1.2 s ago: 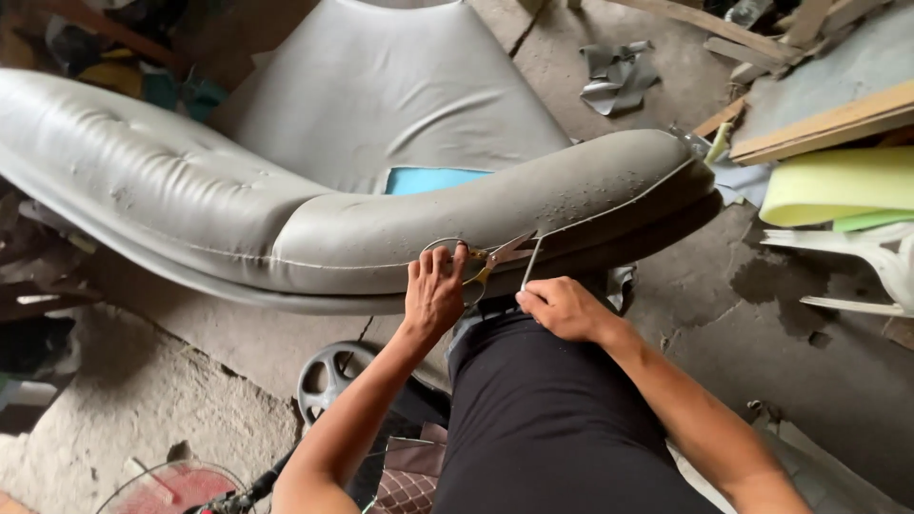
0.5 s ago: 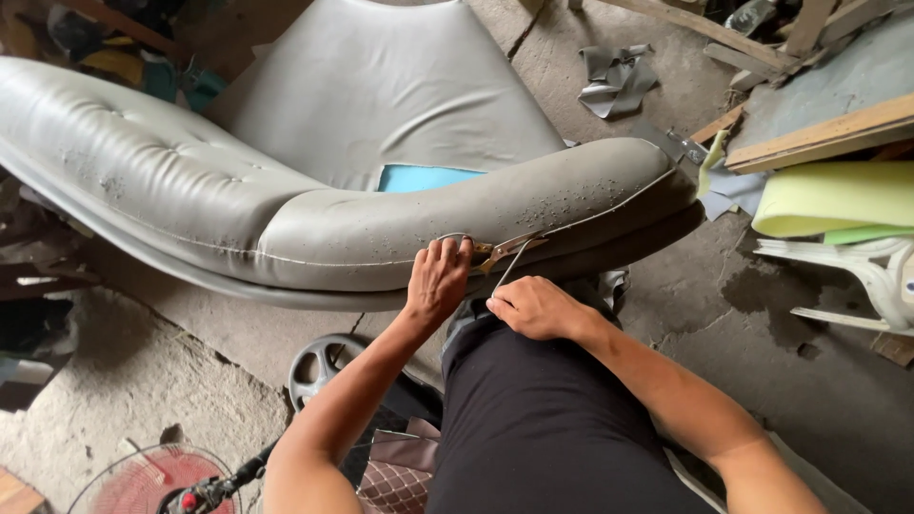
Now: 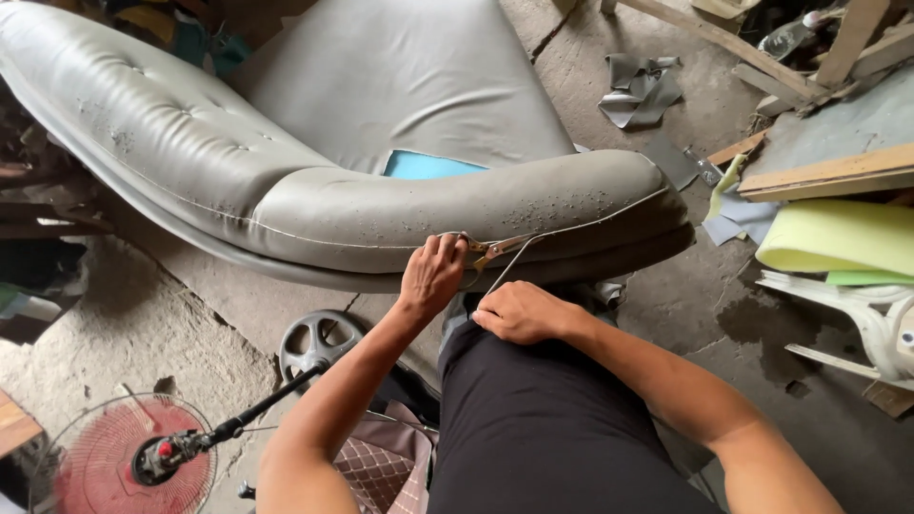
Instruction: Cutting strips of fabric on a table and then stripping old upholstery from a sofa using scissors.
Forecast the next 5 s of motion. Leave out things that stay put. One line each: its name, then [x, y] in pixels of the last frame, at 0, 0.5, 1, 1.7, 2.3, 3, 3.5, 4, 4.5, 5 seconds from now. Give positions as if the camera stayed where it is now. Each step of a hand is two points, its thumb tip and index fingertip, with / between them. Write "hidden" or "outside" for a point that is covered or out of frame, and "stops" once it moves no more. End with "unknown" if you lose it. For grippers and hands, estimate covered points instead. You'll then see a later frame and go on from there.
yellow-handled scissors: [490, 250] [527, 243] [549, 242] [544, 244] [554, 242] [584, 236] [599, 231] [604, 226] [540, 207] [466, 165]
thin gray vinyl strip: [504, 273] [527, 283] [559, 294] [587, 296] [591, 298] [600, 301] [619, 307] [636, 307] [656, 234] [648, 198]
left hand: [461, 253]/[463, 240] [497, 249]/[498, 234] [515, 252]/[517, 238] [504, 257]/[517, 232] [514, 251]/[524, 231] [551, 250]/[548, 241] [569, 247]/[566, 239] [565, 247]/[571, 219] [537, 238]/[529, 211] [505, 186]/[494, 189]
right hand: [473, 314]/[499, 324] [502, 341]/[531, 344] [532, 363]/[562, 366] [568, 369]/[606, 374] [569, 378]/[608, 380] [562, 396]/[599, 394] [578, 418]/[620, 414] [627, 407]/[656, 413] [693, 310]/[700, 285] [581, 224]/[618, 236]

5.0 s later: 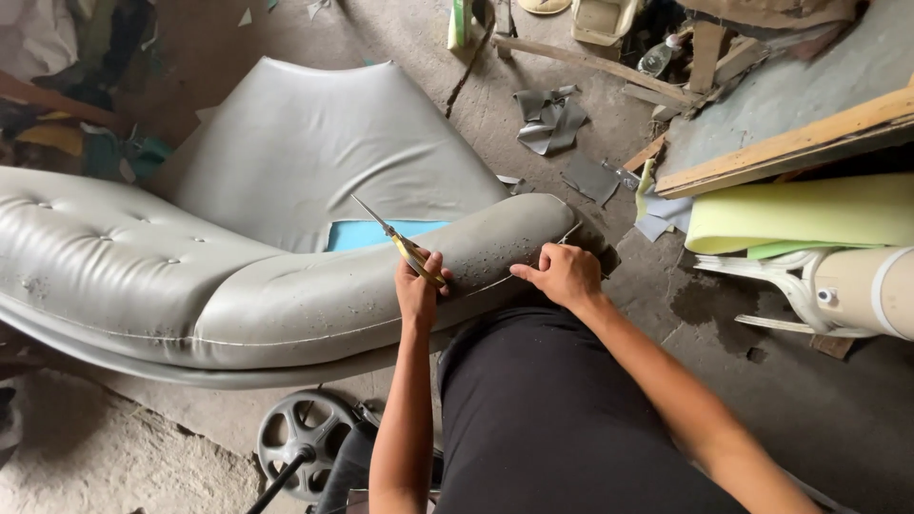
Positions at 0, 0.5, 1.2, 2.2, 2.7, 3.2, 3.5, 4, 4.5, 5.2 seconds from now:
yellow-handled scissors: [397, 240] [399, 241] [500, 261] [552, 256] [557, 246] [565, 242] [531, 244] [500, 361] [487, 381] [409, 415]
thin gray vinyl strip: [568, 236] [573, 256] [584, 254] [578, 250] [587, 246] [602, 244] [611, 270] hidden hidden hidden
left hand: [438, 252]/[429, 255] [434, 252]/[428, 257] [488, 300]/[475, 282] [524, 267]/[520, 266] [539, 260]/[526, 258] [545, 254]/[535, 257] [511, 268]/[505, 268] [531, 369]/[525, 378] [519, 392]/[499, 396] [439, 428]/[419, 429]
right hand: [516, 272]/[551, 275] [494, 289]/[517, 289] [581, 252]/[586, 267] [571, 272]/[589, 285] [581, 265]/[604, 277] [597, 261]/[614, 275] [633, 282]/[637, 288] [575, 246]/[565, 195] [527, 270]/[513, 215] [410, 321]/[415, 261]

